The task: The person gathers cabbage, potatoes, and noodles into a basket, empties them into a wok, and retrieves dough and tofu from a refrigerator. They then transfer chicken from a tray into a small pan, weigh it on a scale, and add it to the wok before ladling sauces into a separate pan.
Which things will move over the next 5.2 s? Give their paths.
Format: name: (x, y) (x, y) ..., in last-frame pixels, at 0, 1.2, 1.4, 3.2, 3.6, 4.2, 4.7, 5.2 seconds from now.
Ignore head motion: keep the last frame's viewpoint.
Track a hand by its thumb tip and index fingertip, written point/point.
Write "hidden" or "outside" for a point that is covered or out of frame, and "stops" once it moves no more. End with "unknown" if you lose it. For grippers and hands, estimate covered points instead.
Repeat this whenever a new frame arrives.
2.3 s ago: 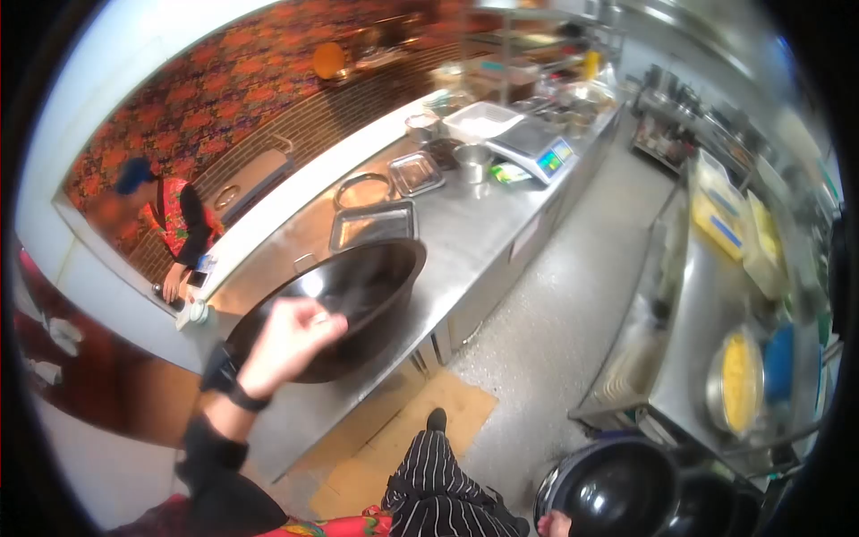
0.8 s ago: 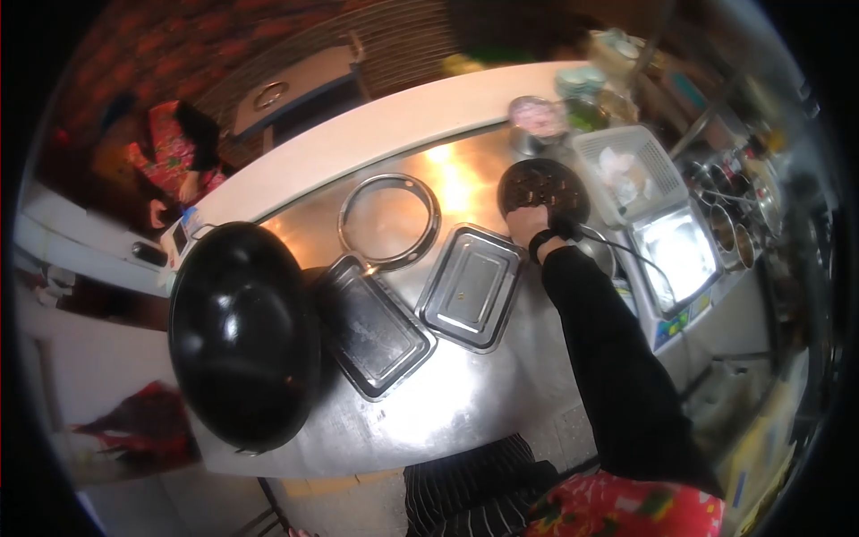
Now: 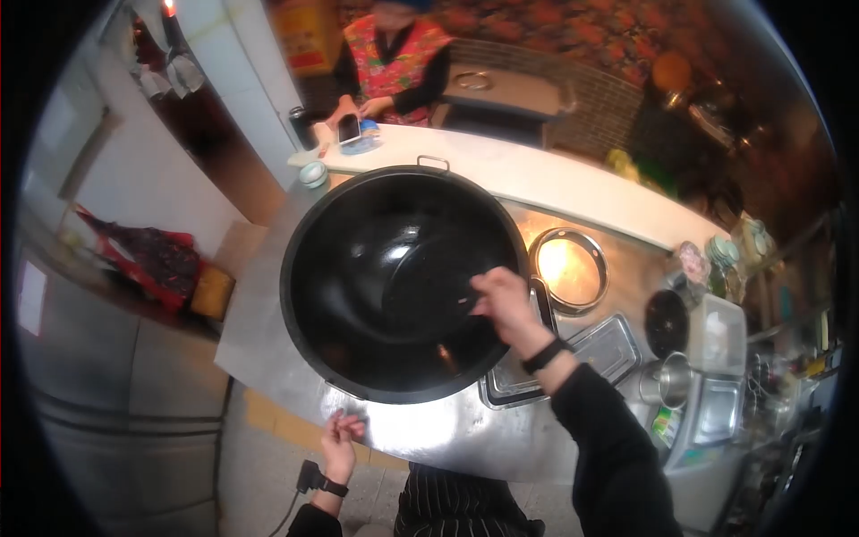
left hand: (346, 422)/(345, 411) (723, 504)/(713, 512) (748, 497)/(739, 507) unknown
right hand: (479, 276)/(490, 286) (729, 524)/(741, 512) (727, 519)/(726, 516) unknown

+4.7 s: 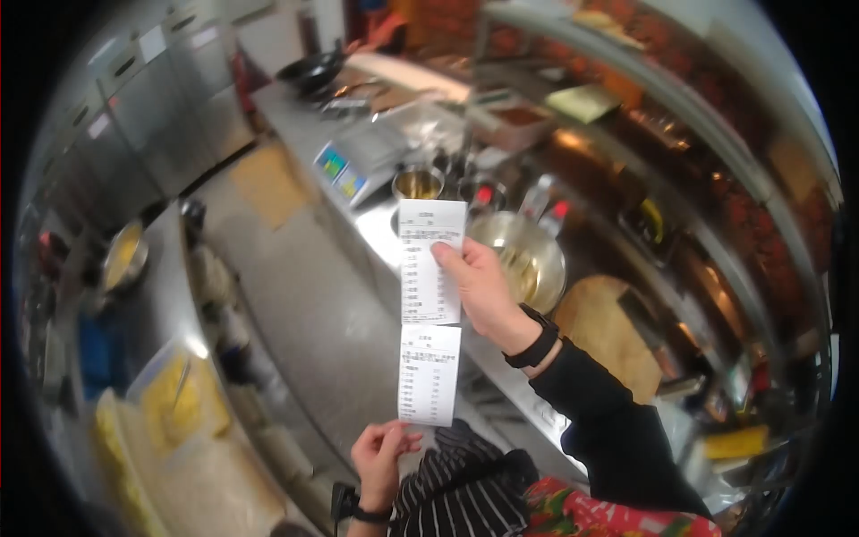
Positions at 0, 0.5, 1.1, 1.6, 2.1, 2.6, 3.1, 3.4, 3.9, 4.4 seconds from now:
white paper order ticket: (429, 317) (502, 67) (485, 47) hidden hidden hidden hidden hidden hidden hidden
first handful of cabbage leaves: hidden hidden hidden hidden hidden (155, 520) outside outside outside outside
left hand: (393, 433)/(395, 434) (297, 291)/(301, 291) (281, 274)/(287, 275) (197, 435)/(197, 431) outside outside outside outside outside outside
right hand: (439, 246)/(424, 244) (516, 40)/(512, 43) (511, 28)/(520, 27) (176, 353)/(172, 349) (162, 501)/(154, 499) (160, 516)/(160, 532) (156, 525)/(156, 535) outside (153, 503)/(148, 506) (138, 496)/(136, 499)

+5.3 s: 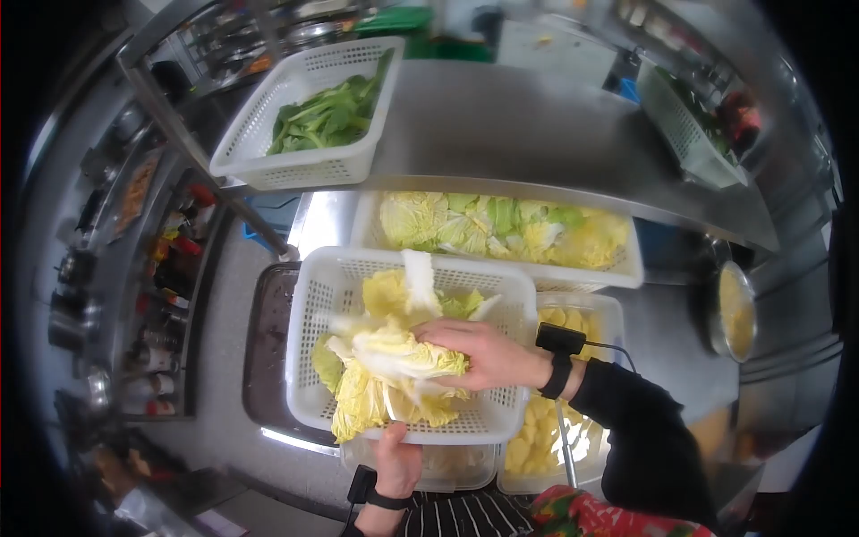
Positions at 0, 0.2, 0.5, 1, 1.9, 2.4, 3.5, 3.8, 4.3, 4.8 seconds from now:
white perforated plastic basket: (409, 346) (404, 343) (396, 350) (409, 348) (360, 396) (367, 404) (245, 424) (242, 432) (242, 426) (295, 451)
first handful of cabbage leaves: (365, 392) (363, 385) (356, 378) (366, 367) (290, 388) (290, 382) (248, 424) (263, 431) (278, 409) (318, 390)
second handful of cabbage leaves: (400, 346) (398, 342) (397, 329) (398, 330) (334, 356) (336, 353) (255, 387) (266, 391) (287, 373) (384, 393)
third handful of cabbage leaves: hidden hidden (513, 246) (441, 296) (370, 330) (377, 333) (256, 355) (256, 369) (269, 358) hidden
metal wire skimmer: (562, 423) (562, 423) (562, 423) (562, 423) (588, 432) (588, 470) (497, 482) (497, 482) (497, 482) hidden
scoop of potato chunks: hidden hidden hidden hidden (569, 395) (573, 405) (276, 402) (279, 410) (282, 397) (333, 401)
handful of translucent noodles: hidden hidden hidden hidden hidden hidden (428, 362) (428, 326) (400, 328) (305, 381)
left hand: (399, 421)/(397, 397) (395, 416)/(390, 388) (387, 413)/(388, 394) (397, 411)/(392, 389) (320, 446)/(326, 417) (325, 447)/(327, 420) (254, 474)/(249, 443) (261, 477)/(260, 449) (269, 462)/(269, 440) (322, 464)/(324, 436)
right hand: (435, 374)/(421, 336) (436, 365)/(423, 328) (524, 219)/(536, 215) (455, 291)/(458, 262) (588, 459)/(589, 475) (578, 489)/(570, 513) (417, 362)/(451, 326) (435, 336)/(440, 320) (421, 310)/(415, 284) (321, 394)/(310, 361)

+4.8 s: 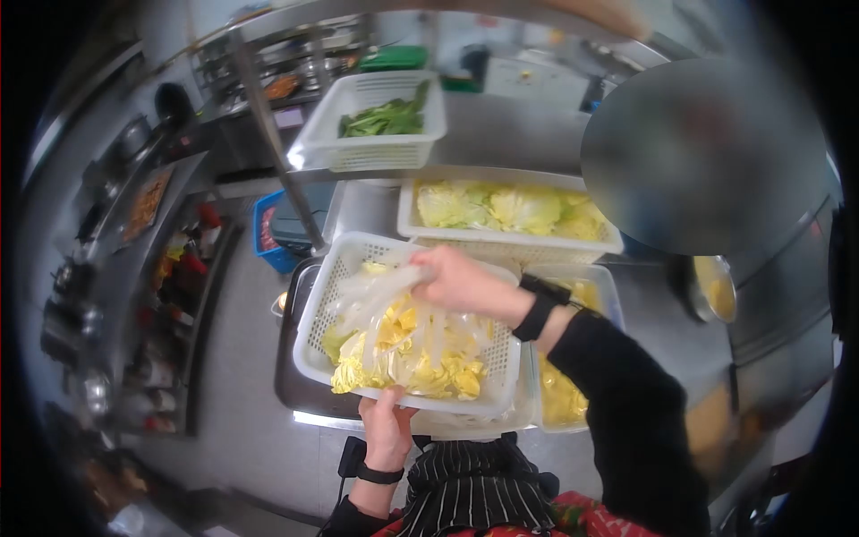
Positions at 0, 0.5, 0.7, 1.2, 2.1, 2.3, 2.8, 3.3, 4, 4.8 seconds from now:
white perforated plastic basket: (407, 326) (606, 355) (701, 377) (771, 421) hidden hidden (780, 434) stops
first handful of cabbage leaves: (357, 367) (467, 367) (574, 364) (731, 372) (763, 492) (757, 500) (757, 500) hidden hidden hidden
second handful of cabbage leaves: (423, 360) (519, 302) (619, 314) (737, 394) (759, 504) (749, 509) (749, 509) hidden hidden hidden
scoop of potato chunks: (407, 326) (608, 358) (679, 380) (758, 424) hidden hidden hidden hidden hidden hidden
handful of translucent noodles: (392, 298) (580, 346) (683, 368) (760, 409) hidden hidden hidden hidden hidden hidden
steel refrigerator door: hidden hidden (800, 267) (800, 267) hidden hidden hidden (813, 278) (766, 205) (792, 216)
left hand: (396, 387)/(392, 369) (577, 417)/(563, 389) (671, 413)/(664, 389) (760, 410)/(758, 402) unknown
right hand: (416, 295)/(403, 274) (629, 400)/(636, 368) (698, 426)/(713, 404) (751, 463)/(750, 466) (752, 495)/(747, 498) (762, 478)/(759, 482) (785, 421)/(789, 427) (792, 411)/(793, 417) (795, 305)/(796, 302) (791, 275)/(793, 276)

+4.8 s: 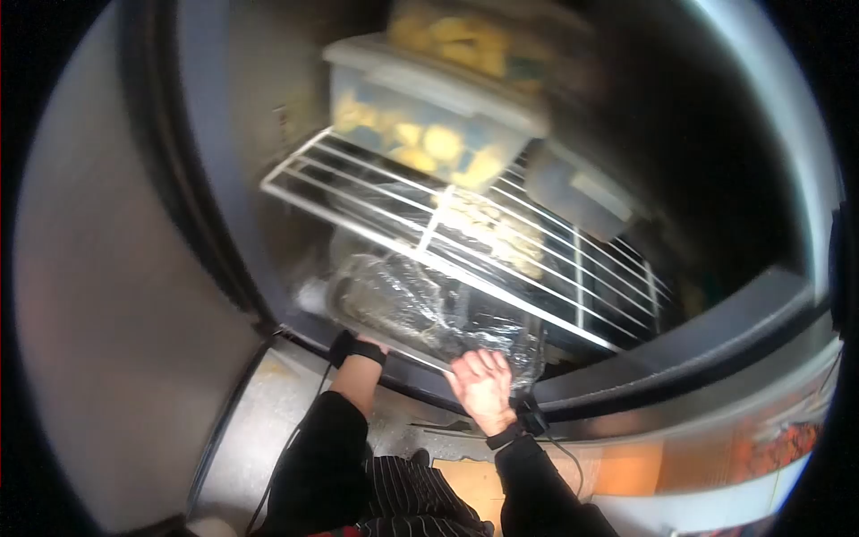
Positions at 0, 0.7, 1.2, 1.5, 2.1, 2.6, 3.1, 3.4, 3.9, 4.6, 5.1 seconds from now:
metal tray with a few dough twists: (450, 275) (485, 265) (519, 257) (503, 258) (498, 285) (477, 340) (468, 394) (459, 400) (437, 417) outside outside
metal tray full of dough twists: hidden (459, 333) (469, 328) (445, 325) (613, 237) stops
left hand: (377, 292)/(390, 284) (433, 349)/(419, 334) (395, 353)/(390, 328) (419, 357)/(411, 343) (329, 312)/(337, 306) (348, 460)/(349, 414) outside/(368, 531) outside/(428, 535) (556, 465)/(527, 488) outside (191, 530)/outside
right hand: (449, 374)/(458, 371) (489, 306)/(512, 280) (498, 323)/(503, 318) (489, 312)/(502, 293) (484, 373)/(483, 360) (547, 374)/(533, 366) (537, 399)/(527, 380) (523, 325)/(499, 329) (432, 317)/(422, 319) (377, 363)/(371, 364) (469, 250)/(468, 255)

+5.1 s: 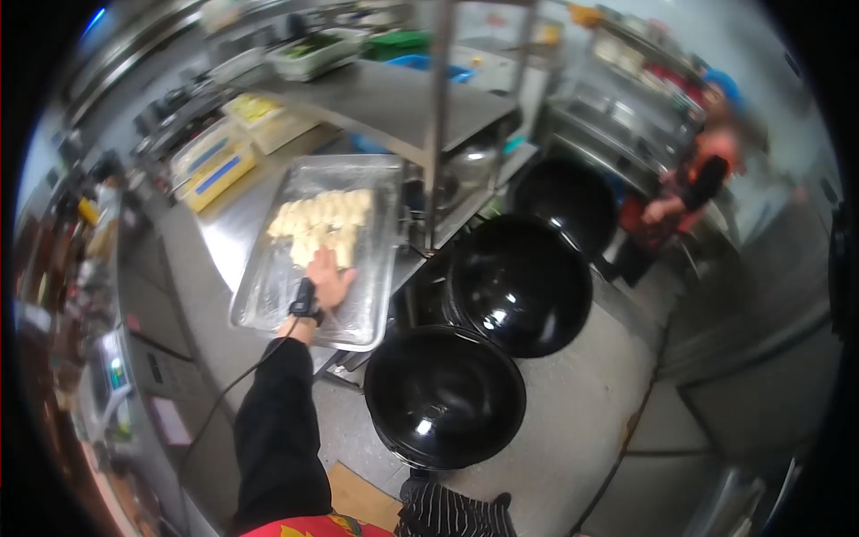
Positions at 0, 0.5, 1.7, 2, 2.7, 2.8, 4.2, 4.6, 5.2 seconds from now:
translucent lidded tofu container: hidden (759, 488) (759, 488) (761, 492) (753, 504) (751, 503) (746, 503) (738, 500) (748, 497)
left hand: (349, 271)/(327, 251) (596, 412)/(591, 404) (725, 501)/(723, 503) (748, 492)/(742, 498) (744, 495)/(737, 495) (743, 492)/(736, 491) (733, 455)/(726, 464) (722, 451)/(715, 461) (736, 457)/(729, 467)
right hand: outside outside (750, 503)/(753, 509) (731, 520)/(733, 525) (751, 509)/(748, 514) (749, 510)/(748, 513) (737, 535)/outside outside (737, 533)/(732, 536)

